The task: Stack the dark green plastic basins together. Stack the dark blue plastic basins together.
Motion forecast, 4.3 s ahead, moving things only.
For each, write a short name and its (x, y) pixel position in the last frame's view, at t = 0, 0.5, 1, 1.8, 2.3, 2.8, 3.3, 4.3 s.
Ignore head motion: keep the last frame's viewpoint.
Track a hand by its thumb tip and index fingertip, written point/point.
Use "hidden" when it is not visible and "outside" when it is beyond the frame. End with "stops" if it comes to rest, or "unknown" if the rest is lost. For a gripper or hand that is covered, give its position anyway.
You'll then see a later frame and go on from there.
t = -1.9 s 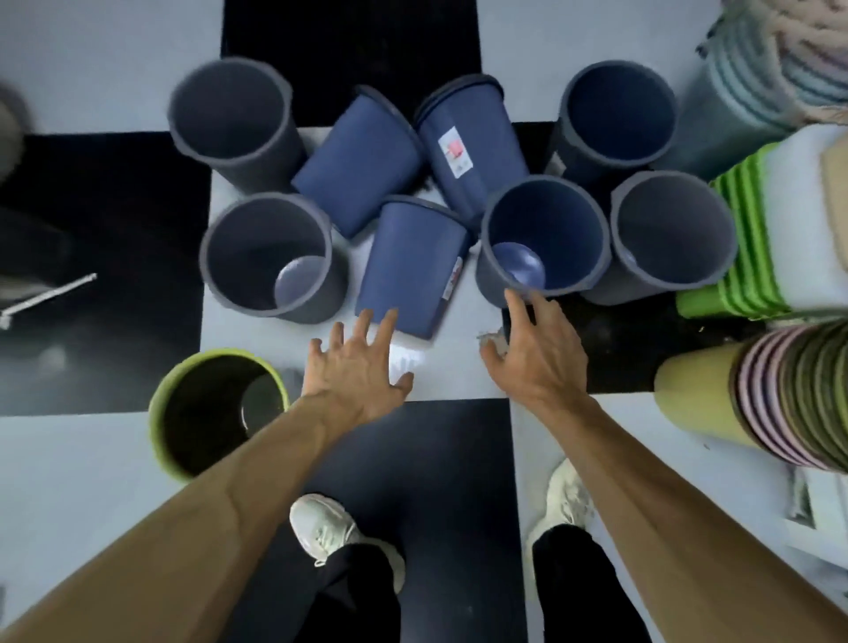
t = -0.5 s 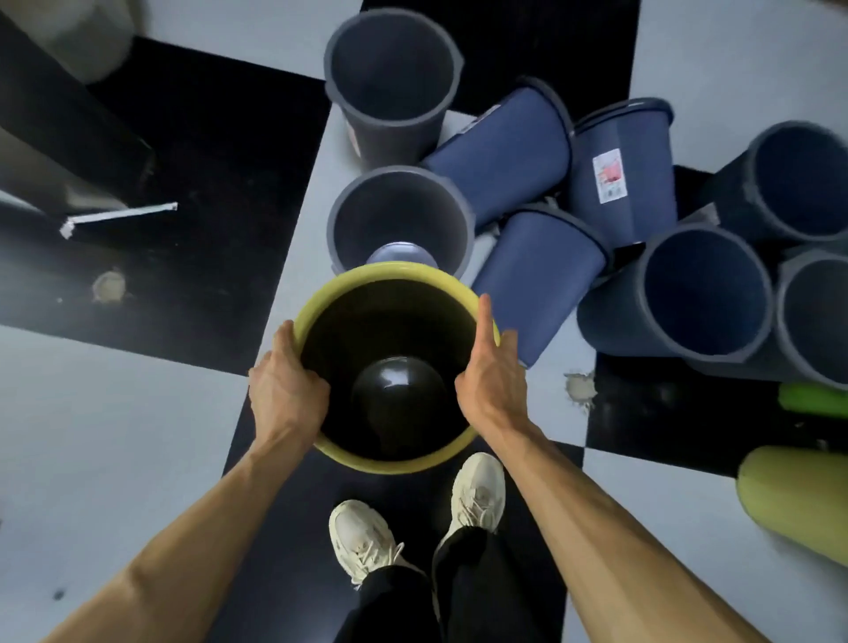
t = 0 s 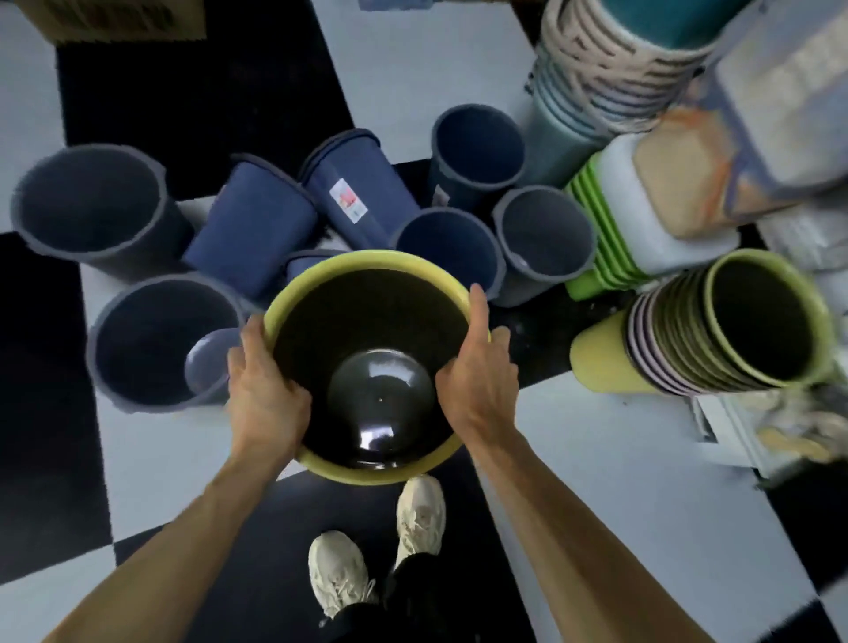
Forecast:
dark green basin with yellow-green rim: (371, 367) (748, 293) outside (735, 320) (741, 331) stops
dark blue plastic basin: (450, 245) (450, 245) (450, 245) (450, 245) (450, 245) (450, 245) (442, 261) (571, 111)
left hand: (283, 386)/(262, 311) (632, 261)/(659, 167) outside (733, 278)/(754, 231) (673, 245)/(673, 204) (469, 225)/(463, 182) (413, 252)/(408, 217) (514, 47)/(507, 29)
right hand: (444, 351)/(477, 281) (847, 353)/outside outside (804, 344)/outside (739, 254)/(767, 231) (558, 242)/(575, 215) (482, 269)/(499, 239) (658, 101)/(683, 69)

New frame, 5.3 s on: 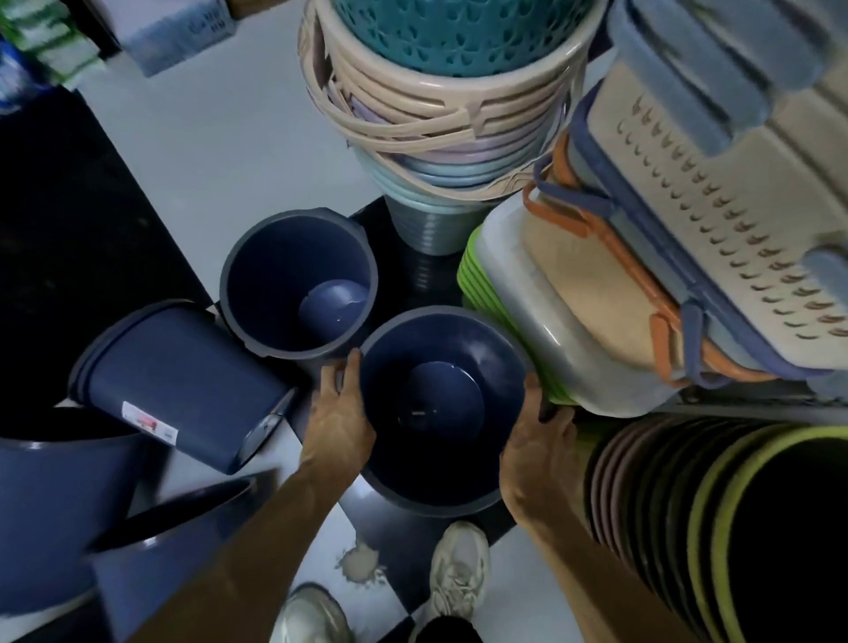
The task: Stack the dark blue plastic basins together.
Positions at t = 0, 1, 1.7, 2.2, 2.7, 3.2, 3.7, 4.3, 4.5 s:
dark blue plastic basin: (444, 408) (460, 400) (460, 400) (460, 400) (460, 400) hidden hidden hidden hidden
dark blue plastic basin: (166, 557) (166, 557) (151, 623) outside (70, 570) (214, 546) (444, 450) (444, 424) (444, 424)
left hand: (355, 415)/(352, 348) (191, 535)/(179, 468) (105, 535)/(93, 517) (50, 568)/(61, 560) outside outside (330, 399)/(325, 335) (340, 362)/(340, 318) (291, 312)/(295, 265)
right hand: (521, 438)/(538, 379) (282, 515)/(297, 451) (182, 515)/(211, 488) (170, 545)/(216, 511) (178, 558)/(201, 479) (440, 530)/(543, 433) (551, 467)/(606, 409) (408, 381)/(454, 344) (349, 327)/(386, 293)

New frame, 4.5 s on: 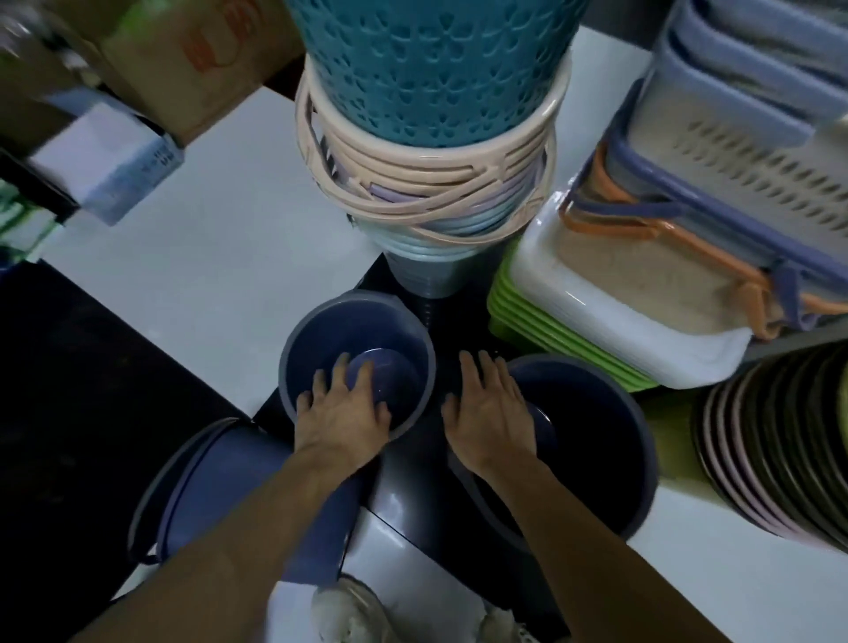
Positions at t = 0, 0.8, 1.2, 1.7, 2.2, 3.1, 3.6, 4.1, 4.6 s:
dark blue plastic basin: (358, 365) (354, 370) (374, 353) (700, 496) (583, 456) (571, 449) stops
dark blue plastic basin: (238, 497) (238, 497) (238, 497) (238, 497) (238, 497) (238, 497) (257, 519) (281, 510) (185, 464)
left hand: (383, 401)/(366, 354) (258, 376)/(258, 373) (194, 382)/(190, 356) (473, 543)/(439, 460) (503, 465)/(460, 413) (272, 537)/(207, 506) (142, 528)/(87, 539) (135, 532)/(157, 523) (25, 516)/(35, 512)
right hand: (448, 394)/(466, 350) (427, 373)/(435, 313) (511, 347)/(528, 243) outside (686, 482)/(715, 397) (359, 484)/(358, 421) (197, 467)/(203, 428) (193, 426)/(205, 414) (83, 352)/(109, 319)

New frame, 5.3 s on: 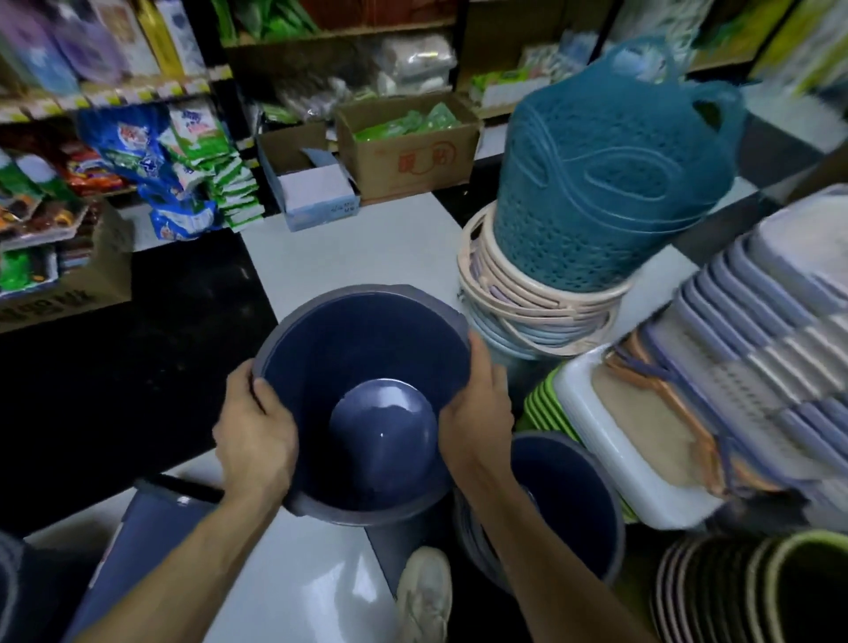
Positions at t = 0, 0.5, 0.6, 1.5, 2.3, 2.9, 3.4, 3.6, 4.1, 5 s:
dark blue plastic basin: (367, 404) (538, 476) (555, 487) (522, 506) (570, 519) (570, 519) (570, 519) (570, 519) (570, 519) hidden
dark blue plastic basin: (143, 550) (143, 550) (143, 550) (143, 550) (143, 550) (155, 575) (204, 428) (232, 399) (373, 387) (609, 506)
left hand: (257, 376)/(257, 358) (464, 460)/(461, 421) (492, 476)/(483, 432) (501, 510)/(475, 450) (201, 487)/(180, 461) (157, 475)/(134, 468) (141, 387)/(135, 378) (146, 383)/(145, 367) (273, 369)/(264, 351) (525, 492)/(511, 443)
right hand: (457, 392)/(471, 324) (708, 523)/(743, 439) (727, 531)/(763, 456) (584, 530)/(626, 482) (283, 483)/(314, 468) (233, 495)/(245, 499) (267, 419)/(298, 396) (292, 412)/(323, 374) (456, 400)/(493, 348) (727, 545)/(760, 489)

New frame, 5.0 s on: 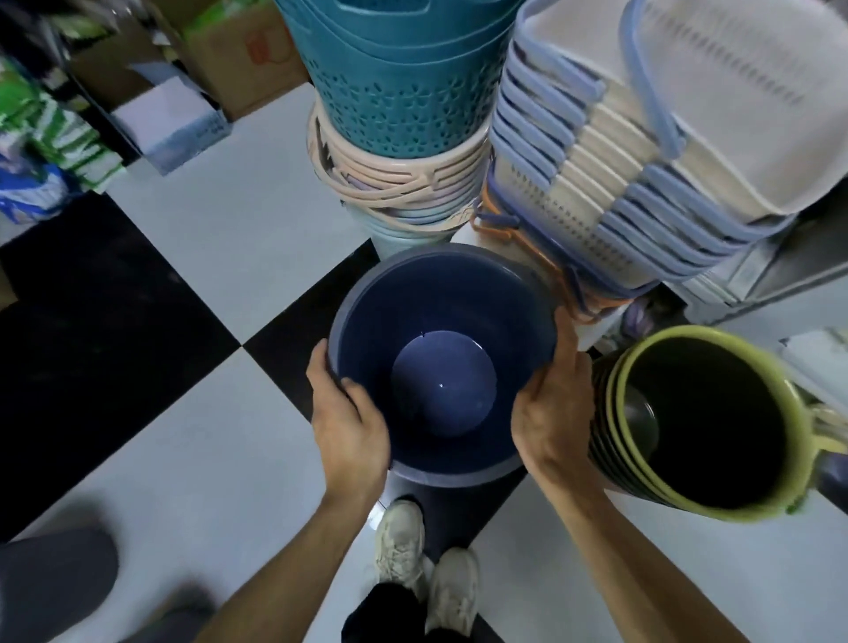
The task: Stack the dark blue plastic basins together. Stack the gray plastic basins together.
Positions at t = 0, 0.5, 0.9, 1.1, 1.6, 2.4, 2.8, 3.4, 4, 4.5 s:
gray plastic basin: (172, 627) (172, 627) (172, 627) (172, 627) (172, 627) outside (75, 595) (270, 383) (445, 348) (441, 369)
left hand: (344, 376)/(323, 335) (393, 399)/(357, 348) (323, 445)/(298, 399) (236, 521)/(203, 475) outside outside outside outside (346, 305)/(340, 269) (390, 354)/(372, 302)
right hand: (543, 368)/(566, 309) (477, 396)/(522, 343) (381, 434)/(394, 386) (319, 484)/(328, 431) outside/(128, 600) outside/(91, 639) (79, 588)/(88, 531) (406, 393)/(403, 296) (547, 343)/(566, 291) (486, 387)/(529, 340)

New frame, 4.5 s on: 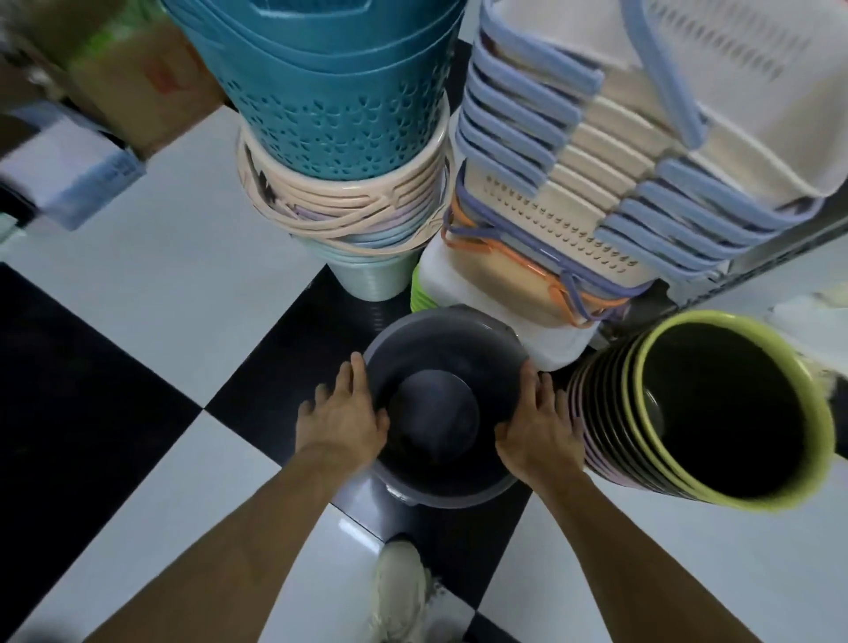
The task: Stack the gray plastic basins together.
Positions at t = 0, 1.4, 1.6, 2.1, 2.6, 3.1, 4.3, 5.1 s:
gray plastic basin: (444, 407) hidden hidden hidden hidden outside hidden hidden
gray plastic basin: outside outside outside outside outside outside (454, 397) (464, 388)
left hand: (386, 405)/(354, 348) outside outside outside outside outside (346, 376)/(329, 325) (418, 379)/(370, 319)
right hand: (499, 419)/(534, 359) outside outside outside outside outside (569, 403)/(599, 328) (554, 383)/(581, 334)

